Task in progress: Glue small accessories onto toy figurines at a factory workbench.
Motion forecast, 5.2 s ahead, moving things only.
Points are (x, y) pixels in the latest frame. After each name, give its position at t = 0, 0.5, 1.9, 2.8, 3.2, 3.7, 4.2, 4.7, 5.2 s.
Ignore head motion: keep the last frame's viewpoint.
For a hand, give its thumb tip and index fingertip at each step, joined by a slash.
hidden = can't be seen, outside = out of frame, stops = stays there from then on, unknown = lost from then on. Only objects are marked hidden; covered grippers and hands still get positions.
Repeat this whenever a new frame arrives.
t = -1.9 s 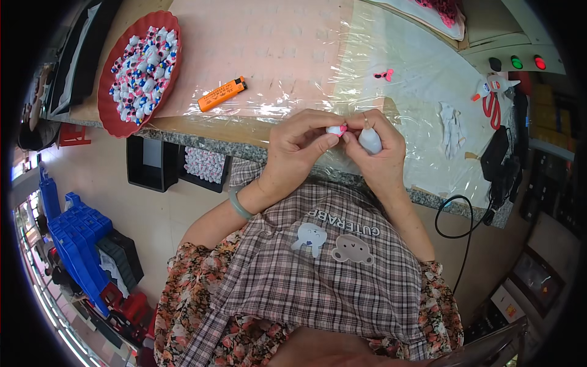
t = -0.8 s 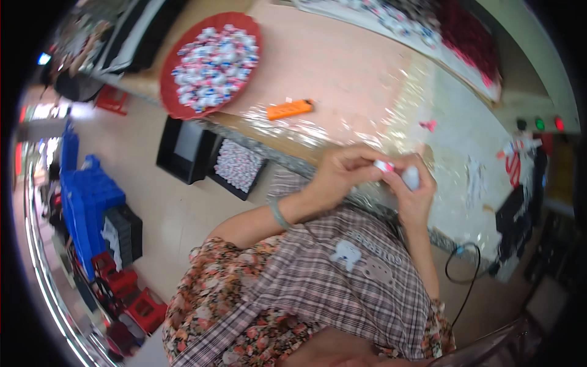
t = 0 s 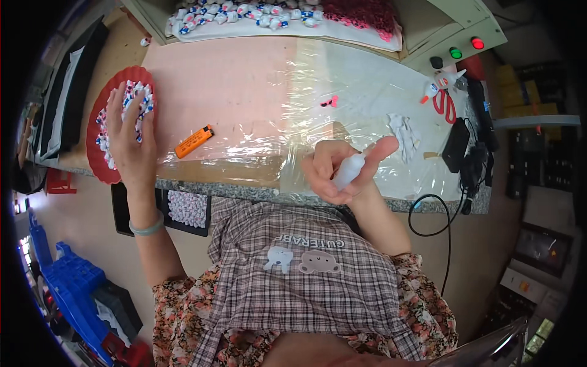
small translucent glue bottle: (349, 171) (368, 164) (354, 154) (376, 119) (380, 120) (377, 123) (385, 127) (374, 142) (365, 148)
white cat figurine: hidden hidden (299, 115) (301, 137) (305, 140) (301, 142) (305, 145) (300, 145) (301, 148)
left hand: (145, 111)/(142, 90) (216, 88)/(221, 71) (290, 117)/(301, 94) (297, 146)/(305, 123) (300, 148)/(309, 125) (296, 149)/(304, 126) (299, 153)/(309, 132) (295, 154)/(303, 130) (295, 156)/(304, 133)
right hand: (404, 138)/(328, 177) (416, 149)/(350, 159) (357, 150)/(347, 136) (390, 113)/(377, 98) (397, 114)/(383, 97) (393, 117)/(380, 98) (398, 125)/(390, 102) (380, 147)/(382, 113) (361, 155)/(372, 121)

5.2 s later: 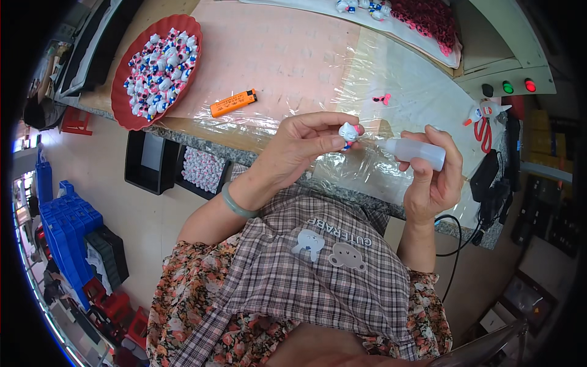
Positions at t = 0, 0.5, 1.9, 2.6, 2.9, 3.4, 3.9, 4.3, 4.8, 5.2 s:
small translucent glue bottle: (415, 152) (411, 155) (403, 159) (412, 158) (407, 161) (411, 154) (415, 123) (390, 104) (397, 132) (386, 144)
white cat figurine: (349, 135) (351, 139) (347, 133) (347, 135) (346, 133) (348, 136) (334, 126) (332, 126) (338, 129) (344, 134)
small pink toy sunglasses: (378, 99) (378, 99) (378, 99) (378, 99) (378, 99) (378, 99) (378, 99) (378, 100) (363, 127) (348, 140)
left hand: (342, 141)/(355, 120) (345, 146)/(358, 125) (344, 140)/(350, 120) (339, 137)/(353, 120) (339, 134)/(352, 118) (341, 138)/(356, 121) (328, 128)/(340, 111) (326, 129)/(338, 112) (333, 135)/(343, 115) (339, 143)/(347, 120)
right hand: (411, 158)/(428, 128) (408, 162)/(425, 128) (389, 162)/(418, 135) (399, 162)/(425, 136) (393, 167)/(424, 140) (408, 157)/(424, 130) (403, 122)/(414, 113) (387, 104)/(387, 94) (371, 129)/(368, 125) (358, 143)/(361, 138)

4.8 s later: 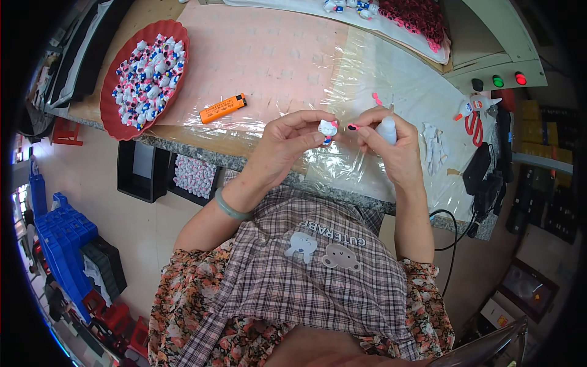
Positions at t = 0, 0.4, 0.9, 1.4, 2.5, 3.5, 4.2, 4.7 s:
small translucent glue bottle: (387, 131) (377, 143) (370, 142) (367, 148) (352, 146) (357, 150) (369, 145) (374, 147)
white cat figurine: (327, 130) (334, 135) (334, 138) (332, 141) (326, 134) (324, 140) (147, 70) hidden
small pink toy sunglasses: (353, 128) (339, 141) (337, 143) (338, 144) (333, 133) (328, 143) hidden hidden
left hand: (323, 137)/(332, 116) (330, 144)/(337, 121) (331, 148)/(340, 128) (333, 147)/(339, 132) (325, 140)/(330, 124) (320, 145)/(327, 129) (154, 73)/(149, 62) (305, 22)/(310, 8)
right hand: (361, 129)/(358, 125) (349, 143)/(351, 138) (344, 144)/(350, 139) (339, 149)/(347, 141) (333, 139)/(342, 132) (328, 147)/(337, 138) (343, 144)/(347, 133) (353, 143)/(356, 134)

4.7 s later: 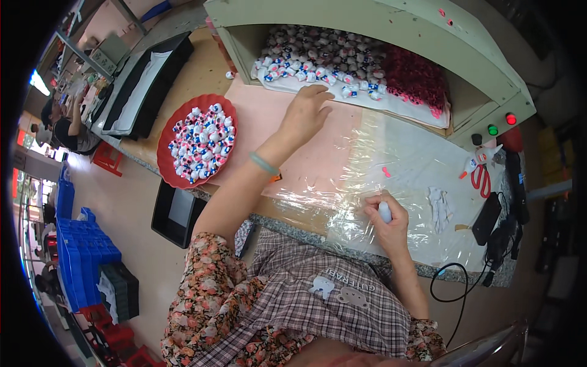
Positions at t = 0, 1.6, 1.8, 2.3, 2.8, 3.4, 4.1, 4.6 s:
small translucent glue bottle: (384, 212) (414, 210) (414, 215) (405, 222) (400, 224) (400, 226) (393, 224) (401, 222)
left hand: (329, 108)/(331, 95) (350, 207)/(360, 190) (350, 209)/(360, 191) (349, 210)/(360, 193) (351, 213)/(361, 199) (350, 212)/(358, 197) (349, 210)/(358, 194) (347, 208)/(360, 194)
right hand: (367, 209)/(370, 202) (404, 211)/(420, 188) (411, 218)/(427, 189) (393, 227)/(417, 198) (393, 227)/(414, 199) (387, 233)/(413, 206) (380, 230)/(405, 204) (392, 226)/(413, 201)

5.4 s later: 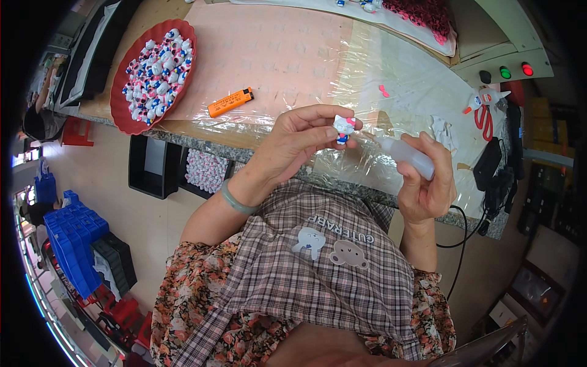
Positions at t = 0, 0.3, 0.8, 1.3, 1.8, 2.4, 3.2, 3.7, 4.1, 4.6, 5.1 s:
small translucent glue bottle: (409, 158) (408, 157) (415, 153) (420, 116) (389, 86) (399, 134) (381, 141) (375, 144) (369, 136) (367, 139) (372, 133)
small pink toy sunglasses: (383, 91) (383, 91) (383, 91) (383, 91) (379, 105) (372, 125) (348, 139) (348, 138) (342, 127) stops
left hand: (336, 129)/(351, 112) (337, 129)/(351, 110) (336, 130)/(351, 113) (328, 126)/(339, 109) (328, 125)/(339, 110) (333, 131)/(343, 112) (342, 141)/(350, 123) (342, 142)/(348, 127) (336, 132)/(342, 118) stops
right hand: (389, 162)/(425, 135) (389, 162)/(422, 133) (409, 155)/(430, 128) (402, 113)/(407, 104) (381, 88)/(388, 84) (381, 126)/(377, 121) (355, 140)/(358, 136) (349, 141)/(359, 136) (342, 131)/(350, 125) (345, 135)/(351, 128) (350, 131)/(352, 128)

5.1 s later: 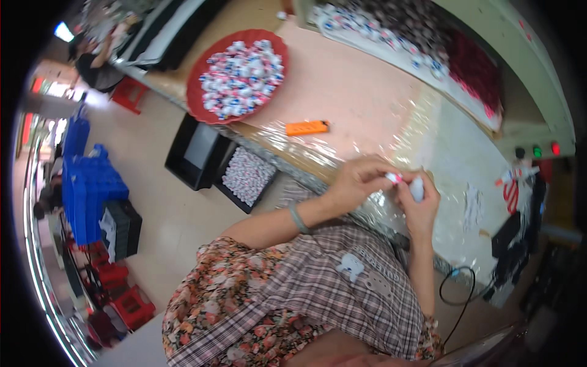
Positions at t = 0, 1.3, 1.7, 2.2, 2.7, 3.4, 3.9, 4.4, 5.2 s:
small translucent glue bottle: (416, 188) (419, 186) (412, 188) (429, 190) (452, 184) (452, 202) (445, 209) (442, 209) (442, 214)
white cat figurine: (416, 61) (416, 61) (413, 85) (403, 127) (389, 173) (392, 182) stops
left hand: (388, 183)/(398, 172) (394, 64)/(401, 53) (405, 60)/(409, 53) (400, 131)/(410, 120) (386, 173)/(399, 160) (386, 185)/(397, 170) (387, 192)/(397, 174) (388, 193)/(398, 178) (387, 190)/(394, 174)
right hand: (398, 183)/(401, 180) (405, 177)/(408, 174) (400, 178)/(403, 175) (431, 180)/(437, 168) (450, 183)/(455, 169) (458, 206)/(467, 175) (446, 215)/(462, 184) (440, 216)/(460, 188) (437, 221)/(462, 195)

